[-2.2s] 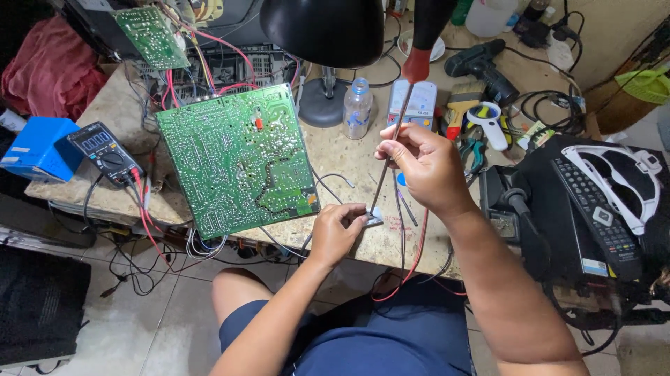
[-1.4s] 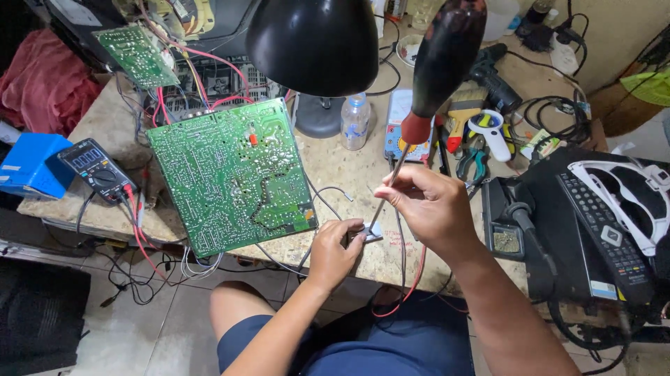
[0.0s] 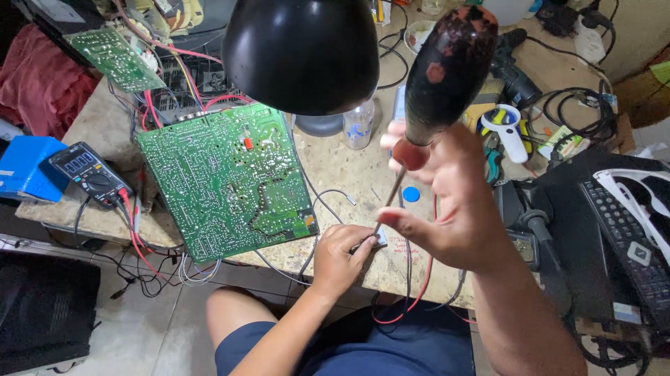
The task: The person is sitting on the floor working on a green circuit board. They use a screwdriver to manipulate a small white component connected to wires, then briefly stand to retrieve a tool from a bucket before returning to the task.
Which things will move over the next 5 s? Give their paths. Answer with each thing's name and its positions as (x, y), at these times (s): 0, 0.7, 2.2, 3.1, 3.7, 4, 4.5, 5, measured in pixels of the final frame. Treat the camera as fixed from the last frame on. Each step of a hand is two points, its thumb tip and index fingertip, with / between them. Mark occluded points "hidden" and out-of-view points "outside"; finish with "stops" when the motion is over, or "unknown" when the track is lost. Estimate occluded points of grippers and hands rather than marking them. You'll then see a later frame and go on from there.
long screwdriver with black and red handle: (405, 169) (393, 169) (408, 198) (345, 201) (405, 170) (430, 136) (456, 101) (445, 265)
left hand: (374, 238)/(375, 234) (366, 243)/(365, 236) (367, 243)/(365, 237) (366, 242)/(365, 236) (368, 250)/(358, 219) (366, 240)/(346, 215) (366, 245)/(353, 218) (367, 253)/(368, 242)
right hand: (380, 216)/(416, 134) (436, 144)/(447, 38) (567, 159)/(550, 172) (485, 201)/(456, 155) (407, 100)/(473, 17) unknown

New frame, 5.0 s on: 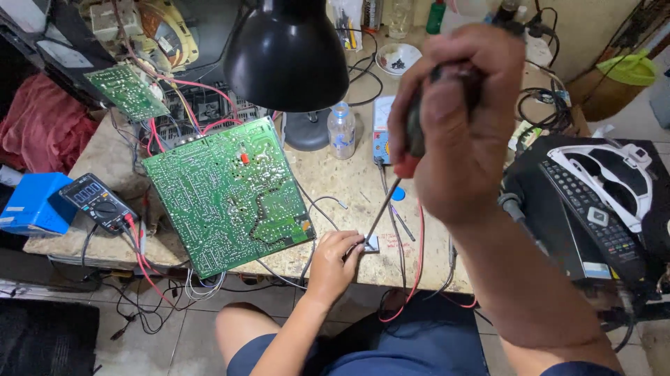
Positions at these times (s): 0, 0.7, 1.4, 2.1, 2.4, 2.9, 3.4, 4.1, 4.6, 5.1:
long screwdriver with black and red handle: (399, 179) (412, 135) (379, 177) (392, 144) (464, 90) (434, 155) (422, 172) (422, 172) hidden hidden
small aluminium heat sink: (370, 243) (372, 236) (372, 240) (370, 241) (369, 240) (369, 240) (369, 236) (360, 233) (412, 318) outside
left hand: (362, 247)/(362, 237) (367, 238)/(373, 227) (378, 231)/(365, 229) (363, 244)/(364, 234) (363, 238)/(363, 230) (362, 230)/(361, 217) (366, 245)/(365, 238) (355, 243)/(354, 214) unknown
right hand: (440, 80)/(434, 59) (463, 91)/(368, 131) (363, 203)/(373, 195) (382, 184)/(375, 163) (437, 145)/(435, 124) (434, 180)/(437, 165) (433, 236)/(447, 219) outside outside outside

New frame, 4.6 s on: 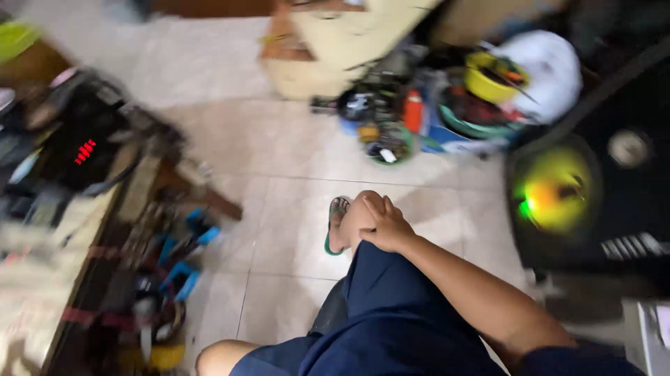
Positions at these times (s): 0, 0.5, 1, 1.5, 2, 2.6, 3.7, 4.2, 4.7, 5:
small aluminium heat sink: (132, 304) (229, 258) (365, 217) (418, 219) (380, 180) (357, 132) (333, 117) (338, 124) (343, 126) (349, 127)
small yellow-brown circuit board: (368, 133) (368, 133) (368, 133) (368, 133) (368, 133) (368, 133) (398, 128) (400, 136) (398, 142) (401, 134)
right hand: (362, 231)/(366, 197) (459, 214)/(465, 207) (475, 319)/(465, 312) (525, 325)/(521, 323) (507, 246)/(495, 255) (397, 165)/(400, 170) (399, 137)/(405, 122) (390, 144)/(406, 130) (393, 150)/(405, 130) (395, 142)/(397, 132)

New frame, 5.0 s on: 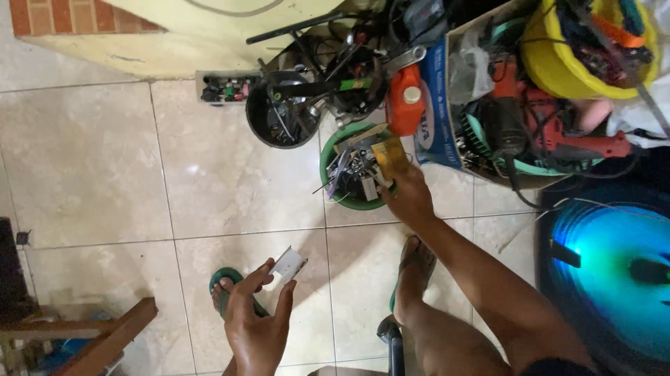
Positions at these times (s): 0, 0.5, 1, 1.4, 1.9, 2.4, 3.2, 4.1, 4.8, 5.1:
small aluminium heat sink: (289, 264) (337, 225) (346, 232) (340, 241) (323, 246) (309, 240) (359, 290) (330, 283) (322, 283) (262, 348)
small yellow-brown circuit board: (389, 158) (391, 158) (391, 158) (391, 158) (391, 158) (391, 158) (391, 158) (414, 160) (393, 162) (328, 203)
yellow plastic bowl of tools: (588, 47) (605, 32) (629, 28) (611, 59) (572, 67) (627, 58) (586, 61) (514, 75) stops
left hand: (287, 283)/(269, 276) (333, 243)/(314, 221) (346, 250)/(328, 226) (338, 261)/(319, 238) (322, 268)/(305, 247) (311, 261)/(286, 238) (352, 306)/(342, 288) (327, 301)/(312, 290) (320, 302)/(306, 285) (272, 358)/(249, 343)
right hand: (381, 188)/(385, 168) (600, 76)/(569, 91) (580, 106)/(591, 94) (559, 144)/(574, 126) (533, 148)/(550, 119) (567, 136)/(617, 125) (607, 79)/(592, 91) (421, 172)/(431, 157) (401, 186)/(412, 166) (387, 280)/(403, 297)

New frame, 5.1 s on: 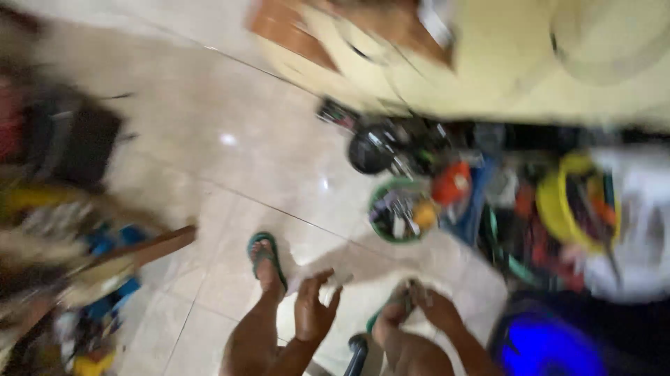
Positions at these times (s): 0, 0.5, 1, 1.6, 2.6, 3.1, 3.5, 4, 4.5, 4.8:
small aluminium heat sink: (340, 278) outside outside outside outside outside outside outside outside outside
left hand: (338, 288)/(331, 271) outside outside outside outside unknown
right hand: (412, 287)/(414, 306) (249, 327)/(248, 296) outside outside outside outside outside outside outside outside

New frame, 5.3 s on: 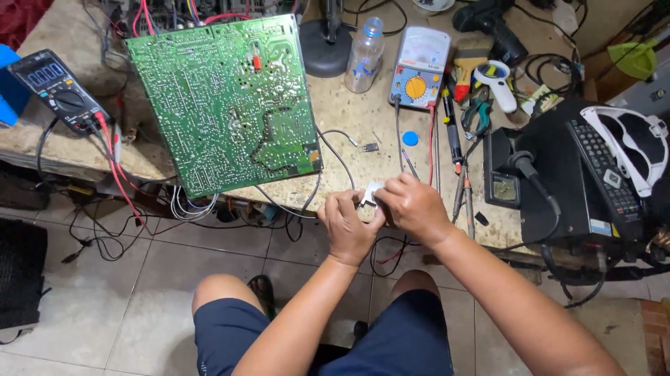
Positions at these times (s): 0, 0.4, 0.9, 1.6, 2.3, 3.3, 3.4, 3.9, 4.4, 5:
right hand: (385, 193)/(380, 197) (387, 195)/(380, 201) (390, 193)/(382, 199) (389, 190)/(380, 194) (392, 195)/(385, 200) (403, 166)/(394, 167) (398, 172)/(389, 171) (388, 195)/(383, 197) (393, 190)/(387, 192) (383, 196)/(377, 196)

